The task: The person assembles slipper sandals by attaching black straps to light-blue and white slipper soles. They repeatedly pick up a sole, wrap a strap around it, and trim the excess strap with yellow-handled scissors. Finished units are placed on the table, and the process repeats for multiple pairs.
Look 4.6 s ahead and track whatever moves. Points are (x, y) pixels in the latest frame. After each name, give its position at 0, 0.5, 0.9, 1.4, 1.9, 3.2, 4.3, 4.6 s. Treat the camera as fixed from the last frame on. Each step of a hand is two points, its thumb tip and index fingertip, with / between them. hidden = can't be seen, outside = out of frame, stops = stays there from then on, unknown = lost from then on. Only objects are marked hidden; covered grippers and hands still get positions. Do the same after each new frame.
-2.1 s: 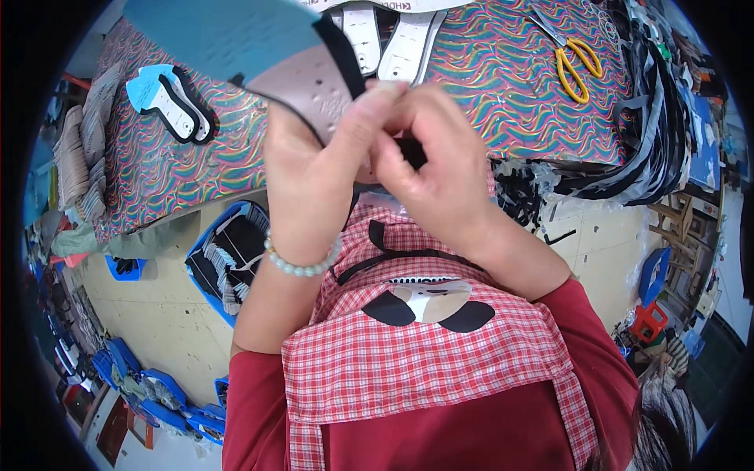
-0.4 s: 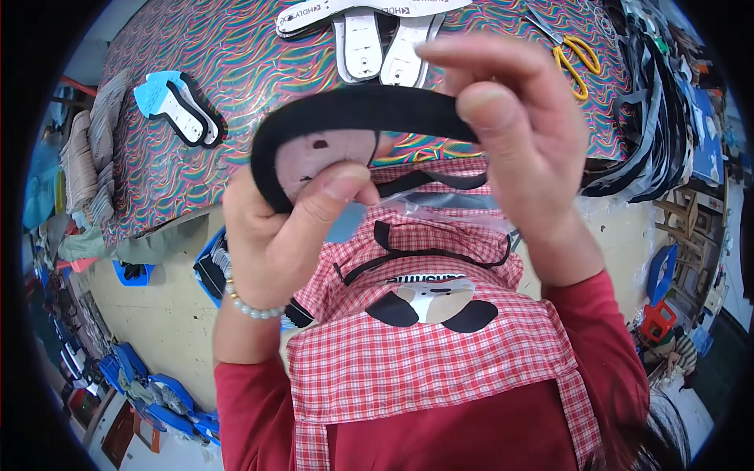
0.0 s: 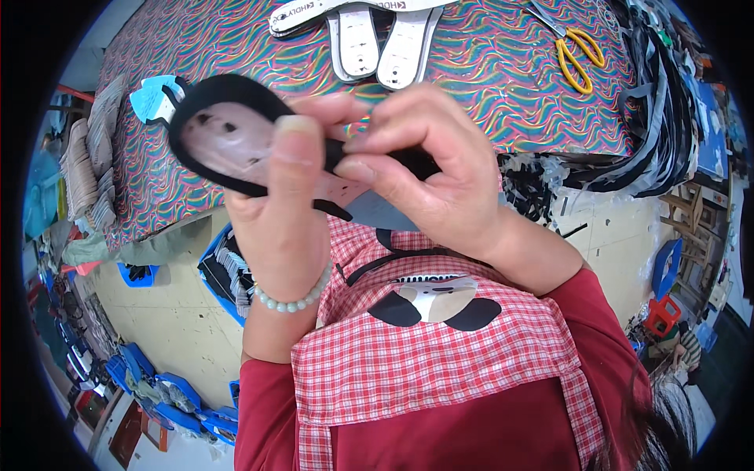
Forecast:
light-blue and white sole: (262, 159) (300, 156) (289, 197) (282, 155) (317, 116) (287, 112) (164, 106) (157, 93)
light-blue and white sole: (330, 4) (330, 4) (330, 4) (330, 4) (330, 4) (330, 4) (330, 4) outside
long black strap: (412, 161) (422, 166) (350, 173) (393, 121) (392, 137) (404, 114) (395, 147) (388, 124)
yellow-handled scissors: (567, 44) (567, 44) (567, 44) (567, 44) (541, 83) (496, 152) (563, 48) (563, 48)
left hand: (290, 133)/(320, 102) (310, 137)/(352, 119) (308, 153)/(336, 132) (276, 157)/(301, 148) (317, 110)/(353, 102) (306, 104)/(346, 94) (196, 148)/(198, 120) (324, 23)/outside
right hand: (354, 172)/(362, 149) (374, 166)/(373, 150) (363, 197)/(360, 176) (532, 68)/(536, 41) (549, 89)/(560, 69) (478, 161)/(489, 97) (414, 111)/(434, 99) (387, 92)/(388, 79)

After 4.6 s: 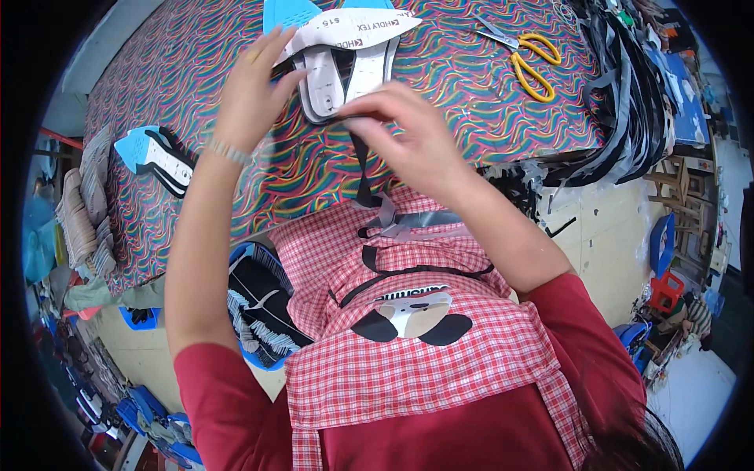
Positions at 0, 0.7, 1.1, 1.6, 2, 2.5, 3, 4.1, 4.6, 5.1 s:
light-blue and white sole: (336, 27) (282, 63) (307, 138) (389, 153) (253, 213) (285, 194) (283, 190) (267, 150) (141, 240) (140, 257)
light-blue and white sole: hidden (268, 97) (269, 117) (254, 92) stops
long black strap: (360, 159) (351, 165) (351, 202) (408, 206) (335, 205) (357, 208) (342, 201) (334, 194) (229, 227) (300, 225)
translucent backing film strip: (422, 223) (422, 223) (422, 223) (422, 223) (422, 223) (422, 223) (422, 223) (422, 223) (368, 215) (397, 204)
left hand: (292, 65)/(290, 37) (261, 108)/(280, 93) (259, 79)/(273, 41) (333, 152)/(336, 77) (240, 193)/(232, 163) (275, 179)/(271, 158) (296, 165)/(289, 125) (277, 137)/(340, 126) (115, 201)/(139, 184) (115, 217)/(138, 198)
right hand: (355, 129)/(355, 117) (306, 112)/(280, 96) (322, 142)/(300, 124) (409, 179)/(395, 158) (291, 162)/(278, 161) (324, 171)/(324, 154) (332, 174)/(324, 152) (317, 147)/(308, 123) (407, 220)/(399, 200) (448, 217)/(437, 212)

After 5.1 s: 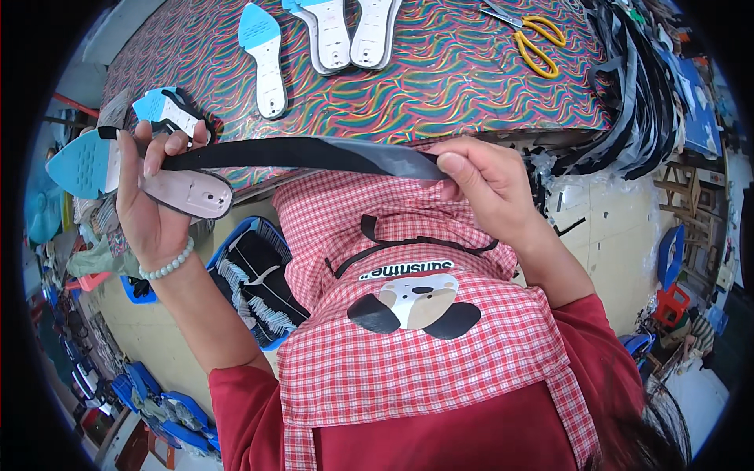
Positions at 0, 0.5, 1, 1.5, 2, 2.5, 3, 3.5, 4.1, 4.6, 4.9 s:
light-blue and white sole: (135, 174) (133, 179) (145, 166) (124, 199) (86, 230) (186, 123) (161, 156) (184, 167) (272, 151) (249, 145) (247, 158)
long black strap: (289, 153) (297, 160) (268, 176) (274, 177) (315, 249) (363, 193) (303, 196) (281, 153) (340, 180) (359, 127) (361, 146)
translucent backing film strip: (395, 160) (383, 167) (359, 171) (342, 174) (564, 313) (443, 173) stops
left hand: (121, 143)/(145, 124) (118, 146)/(137, 133) (132, 142)/(160, 126) (106, 170)/(120, 163) (63, 229)/(69, 221) (211, 102)/(240, 115) (193, 124)/(225, 133) (152, 137)/(165, 131) (294, 158)/(296, 116) (247, 110)/(271, 69) (200, 107)/(266, 89)
right hand: (441, 161)/(431, 160) (426, 184)/(422, 172) (336, 187)/(320, 137) (364, 169)/(361, 167) (624, 308)/(625, 311) (443, 126)/(423, 95) (260, 140)/(249, 108) (302, 195)/(300, 142) (318, 122)/(287, 79) (299, 139)/(300, 115) (321, 166)/(326, 143)

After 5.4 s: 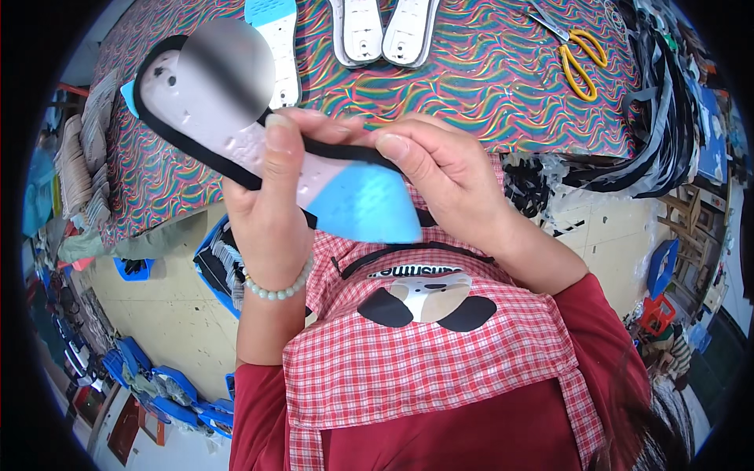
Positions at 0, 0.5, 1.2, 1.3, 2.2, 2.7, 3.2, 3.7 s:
light-blue and white sole: (265, 153) (253, 139) (194, 127) (273, 92) (270, 82) (289, 209) (142, 101) (145, 103)
long black strap: (383, 159) (355, 177) (326, 122) (362, 126) (375, 61) (375, 61) (329, 125) (362, 90)
yellow-handled scissors: (569, 46) (569, 46) (573, 71) (581, 65) (540, 86) (601, 59) stops
left hand: (289, 128)/(326, 118) (296, 165)/(320, 137) (191, 128)/(218, 99) (269, 88)/(304, 68) (303, 81)/(339, 69) (62, 225)/(126, 70) (177, 147)/(178, 121) (383, 91)/(364, 100)
right hand: (375, 154)/(369, 149) (351, 202)/(347, 171) (576, 91)/(588, 70) (572, 90)/(584, 68) (541, 101)/(555, 73) (373, 188)/(376, 190) (357, 35)/(361, 24) (391, 20)/(397, 18)

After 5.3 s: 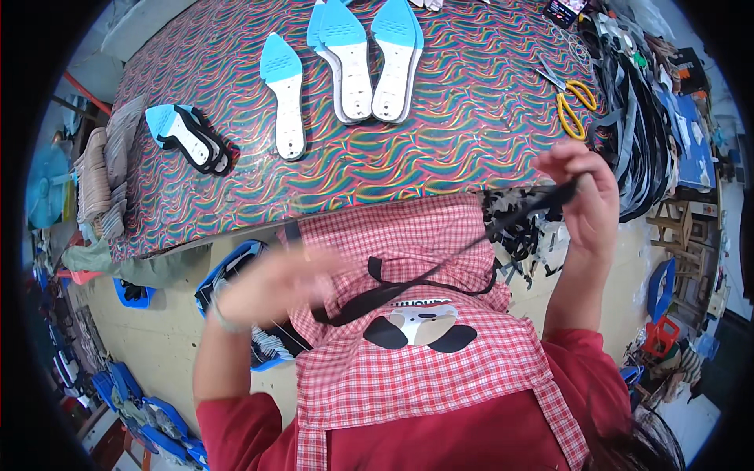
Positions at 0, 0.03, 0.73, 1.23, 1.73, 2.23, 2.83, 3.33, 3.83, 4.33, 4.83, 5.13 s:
light-blue and white sole: (286, 94) (286, 94) (287, 189) (303, 192) (293, 189) (285, 181) (301, 152) (254, 180) (308, 145) (345, 185) (305, 182) (306, 194)
long black strap: (430, 273) (429, 267) (358, 200) (362, 200) (349, 209) (317, 181) (376, 227) (349, 174) (416, 113) (374, 159) (380, 181) (340, 194)
left hand: (314, 253)/(330, 235) (305, 198)/(315, 180) (287, 154)/(299, 131) (300, 170)/(294, 147) (271, 161)/(313, 114) (229, 133)/(273, 103) (309, 137)/(366, 138) (202, 143)/(226, 135) (294, 176)/(286, 140) (363, 202)/(356, 169) (315, 163)/(318, 129) (282, 152)/(318, 140)
right hand: (569, 174)/(566, 169) (584, 179)/(578, 174) (332, 145)/(321, 145) (337, 164)/(338, 154) (321, 167)/(317, 172) (336, 209)/(342, 200) (367, 129)/(341, 99) (348, 201)/(351, 159) (397, 157)/(376, 112) (381, 185)/(363, 138) (341, 185)/(345, 168) (355, 213)/(357, 194)

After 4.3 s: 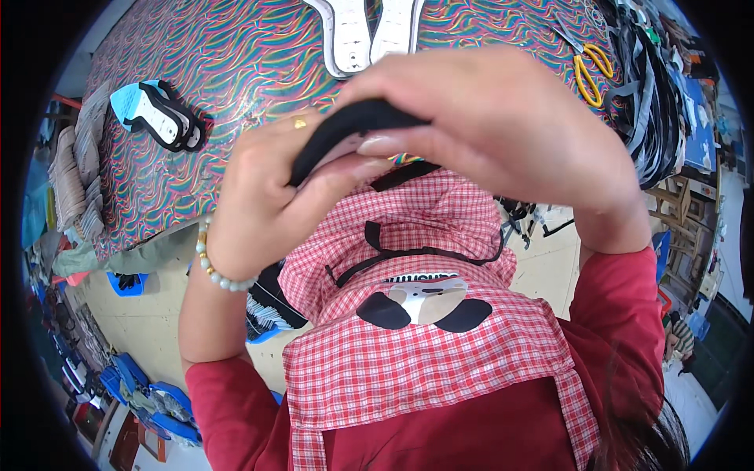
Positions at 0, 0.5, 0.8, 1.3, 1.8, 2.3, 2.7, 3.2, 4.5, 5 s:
light-blue and white sole: (342, 151) (287, 150) (292, 164) (287, 158) (313, 146) (288, 148) (279, 144) (269, 129) (293, 105) (298, 158)
long black strap: (383, 118) (400, 151) (341, 166) (359, 159) (397, 167) (366, 171) (354, 158) (371, 82) (387, 71) (387, 71)
yellow-handled scissors: (583, 59) (583, 59) (583, 59) (583, 59) (583, 59) (583, 59) (583, 59) (587, 59) (524, 79) (550, 57)
left hand: (367, 173)/(357, 131) (304, 128)/(306, 81) (257, 117)/(306, 95) (219, 112)/(290, 87) (258, 94)/(336, 91) (316, 130)/(344, 139) (316, 138)/(353, 117) (267, 121)/(296, 109) (346, 108)/(360, 95) (147, 120)/(263, 20)
right hand: (392, 153)/(367, 90) (339, 153)/(344, 131) (356, 185)/(358, 161) (351, 174)/(352, 153) (354, 174)/(373, 156) (365, 173)/(379, 182) (357, 177)/(350, 168) (569, 64)/(583, 45) (532, 102)/(540, 70) (378, 168)/(376, 175)

